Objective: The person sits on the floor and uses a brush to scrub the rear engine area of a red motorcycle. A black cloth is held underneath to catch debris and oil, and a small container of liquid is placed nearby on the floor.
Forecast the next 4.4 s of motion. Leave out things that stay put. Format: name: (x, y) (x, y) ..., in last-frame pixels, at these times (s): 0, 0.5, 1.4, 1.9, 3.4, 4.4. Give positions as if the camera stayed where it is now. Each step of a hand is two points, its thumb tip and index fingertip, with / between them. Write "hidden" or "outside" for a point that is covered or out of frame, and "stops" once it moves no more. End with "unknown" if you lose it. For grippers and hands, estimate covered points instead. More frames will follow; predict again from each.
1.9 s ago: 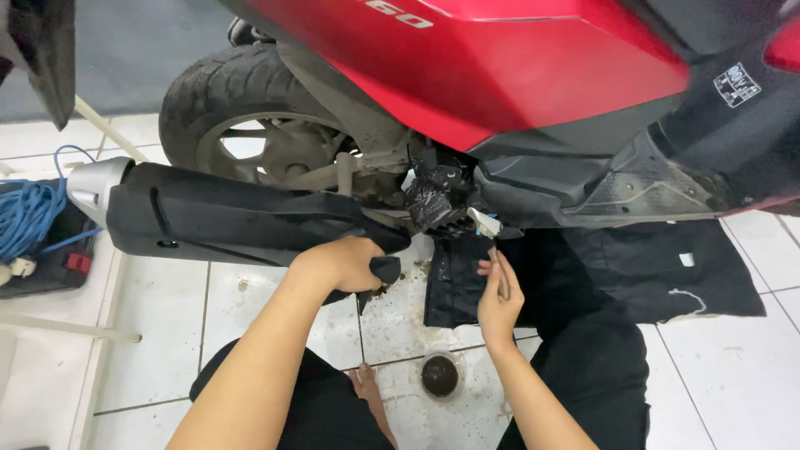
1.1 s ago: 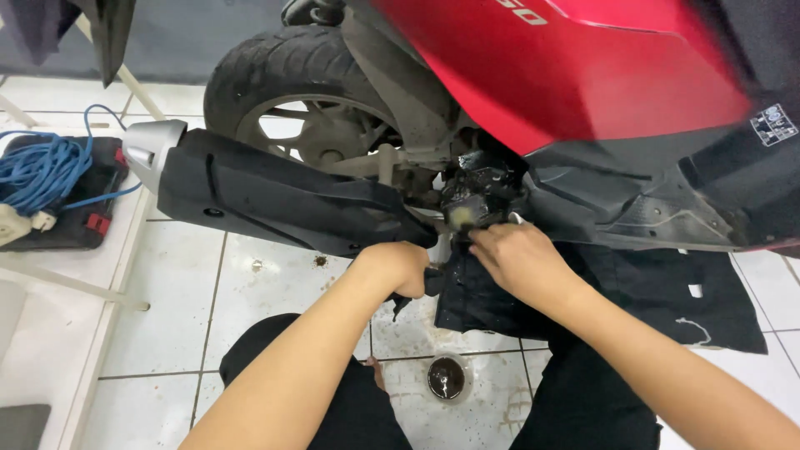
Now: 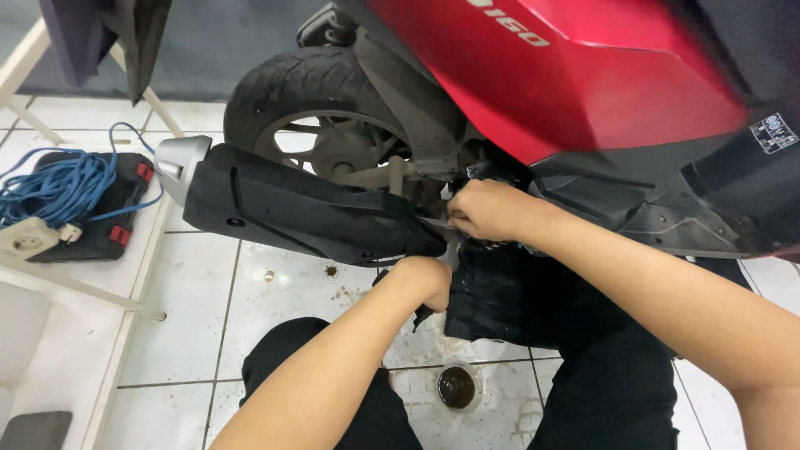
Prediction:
small paintbrush with wooden handle: (455, 217) (485, 222) (505, 198) (516, 191) (491, 195) (520, 205)
black rag: (422, 312) (423, 307) (440, 319) (441, 318) (436, 315) (434, 310)
left hand: (432, 306)/(430, 295) (432, 302)/(427, 291) (453, 308)/(451, 301) (458, 303)/(457, 296) (450, 299)/(453, 292) (445, 295)/(450, 287)
right hand: (452, 223)/(459, 220) (488, 229)/(500, 231) (513, 220)/(513, 217) (525, 218)/(527, 211) (489, 213)/(490, 208) (521, 227)/(520, 221)

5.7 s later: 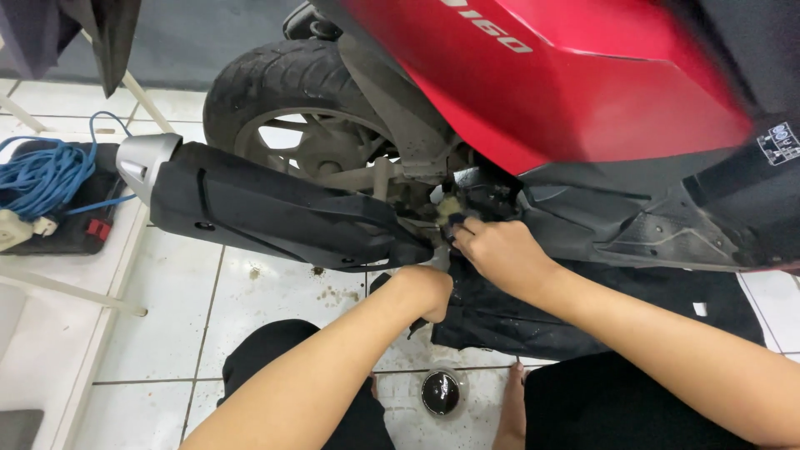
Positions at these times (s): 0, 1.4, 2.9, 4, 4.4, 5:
small paintbrush with wooden handle: (456, 220) (459, 215) (466, 228) (495, 210) (518, 208) (512, 214)
right hand: (458, 238)/(465, 241) (456, 233)/(461, 235) (469, 244)/(475, 247) (497, 231)/(494, 222) (526, 233)/(521, 221) (515, 231)/(509, 222)

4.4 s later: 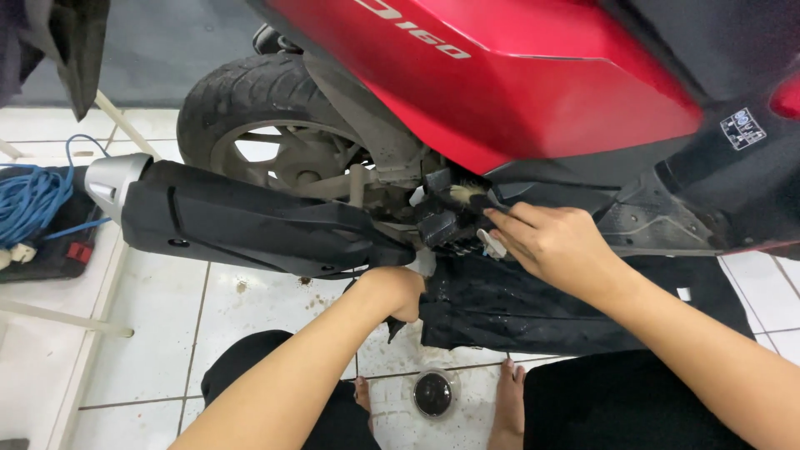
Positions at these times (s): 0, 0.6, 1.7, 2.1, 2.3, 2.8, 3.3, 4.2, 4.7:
small paintbrush with wooden handle: (488, 206) (482, 212) (499, 205) (481, 216) (484, 207) (464, 214) (462, 200) (466, 267) (456, 270)
black rag: (394, 325) (396, 323) (397, 322) (415, 289) (390, 281) (397, 288) (400, 289) (399, 289) (406, 281)
left hand: (406, 314)/(406, 301) (405, 314)/(406, 298) (409, 320)/(407, 303) (411, 308)/(408, 289) (396, 301)/(388, 280) (400, 303)/(393, 270) (398, 302)/(394, 271) (399, 307)/(396, 281) (411, 303)/(403, 271)
right hand: (497, 230)/(491, 218) (486, 229)/(481, 220) (498, 206)/(496, 210) (480, 233)/(481, 233) (484, 227)/(486, 228) (465, 230)/(468, 228) (457, 210)/(457, 206) (465, 277)/(469, 261) (453, 287)/(455, 268)

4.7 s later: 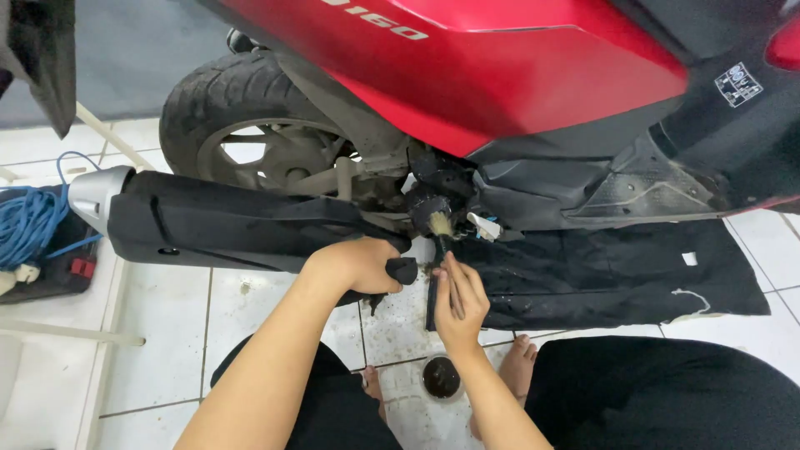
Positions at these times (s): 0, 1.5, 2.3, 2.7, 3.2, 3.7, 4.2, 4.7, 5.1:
small paintbrush with wooden handle: (448, 256) (485, 255) (479, 253) (474, 253) (472, 256) (454, 255) (460, 257) (476, 248) (482, 248)
right hand: (446, 272)/(446, 254) (490, 264)/(488, 254) (487, 264)/(482, 253) (482, 265)/(477, 253) (482, 259)/(471, 250) (459, 260)/(455, 250) (473, 259)/(463, 247) (486, 257)/(482, 245) (489, 256)/(486, 245)

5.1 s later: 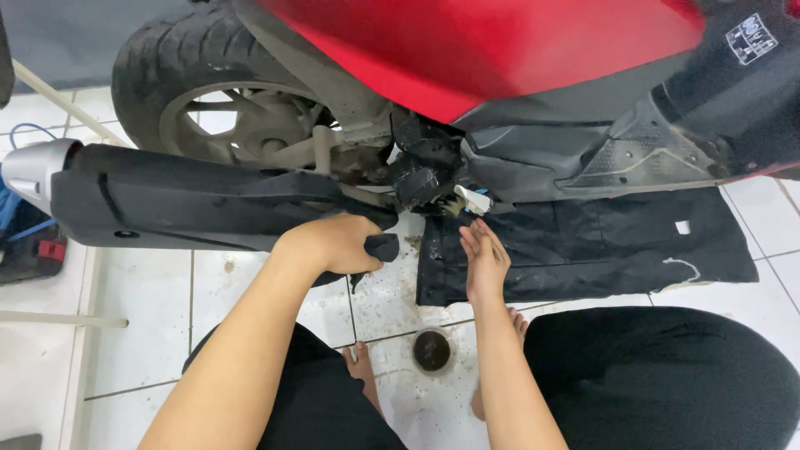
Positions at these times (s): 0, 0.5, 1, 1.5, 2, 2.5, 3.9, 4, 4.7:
right hand: (479, 232)/(476, 221) (478, 231)/(471, 219) (479, 238)/(473, 228) (488, 230)/(482, 219) (493, 234)/(491, 223) (485, 230)/(480, 219) (490, 230)/(484, 220) (495, 234)/(489, 224) (489, 229)/(482, 218)

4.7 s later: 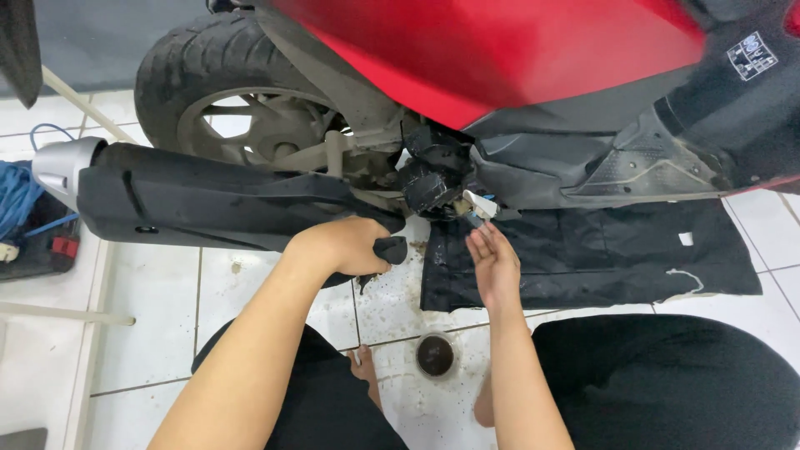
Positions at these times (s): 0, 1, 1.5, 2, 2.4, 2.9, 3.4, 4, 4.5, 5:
small paintbrush with wooden handle: (476, 224) (475, 234) (474, 233) (470, 235) (467, 232) (461, 236) (449, 234) (442, 240) (475, 242) (459, 235)
right hand: (493, 232)/(487, 222) (484, 241)/(478, 230) (483, 241)/(479, 231) (481, 240)/(475, 232) (477, 239)/(472, 228) (471, 239)/(465, 231) (467, 235)/(460, 228) (464, 240)/(455, 232) (492, 250)/(486, 245) (477, 239)/(469, 234)

